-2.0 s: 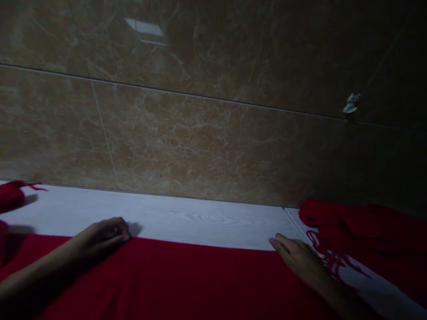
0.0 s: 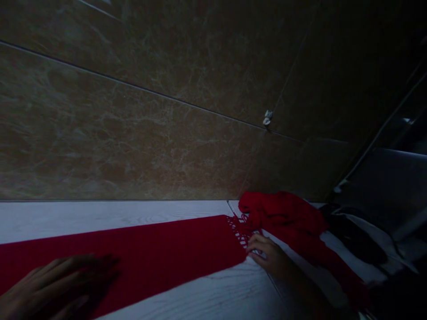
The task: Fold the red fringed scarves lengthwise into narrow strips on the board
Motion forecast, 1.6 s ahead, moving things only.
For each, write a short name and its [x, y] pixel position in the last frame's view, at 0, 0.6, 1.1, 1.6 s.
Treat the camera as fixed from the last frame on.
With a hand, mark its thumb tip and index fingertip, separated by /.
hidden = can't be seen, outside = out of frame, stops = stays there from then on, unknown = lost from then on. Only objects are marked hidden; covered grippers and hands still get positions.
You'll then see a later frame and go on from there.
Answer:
right hand: [253, 253]/[247, 254] [252, 245]/[250, 249] [215, 223]/[213, 213] [211, 214]/[214, 216]

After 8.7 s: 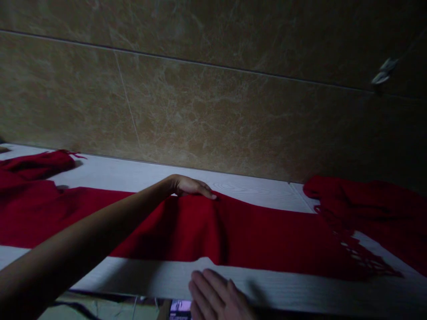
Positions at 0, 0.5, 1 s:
red fringed scarf: [190, 228] [187, 222] [203, 222]
left hand: [218, 201]/[217, 210] [215, 186]/[217, 192] [227, 186]/[222, 192]

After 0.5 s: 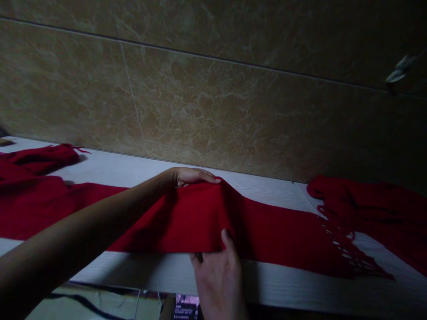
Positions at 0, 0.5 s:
red fringed scarf: [193, 219] [209, 220]
left hand: [222, 183]/[223, 190] [234, 183]/[229, 190]
right hand: [224, 231]/[213, 226] [254, 221]/[232, 209]

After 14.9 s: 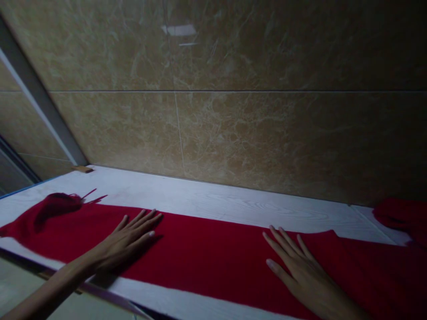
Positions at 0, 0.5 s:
left hand: [152, 233]/[159, 215] [155, 223]/[165, 215]
right hand: [264, 261]/[262, 234] [249, 246]/[250, 225]

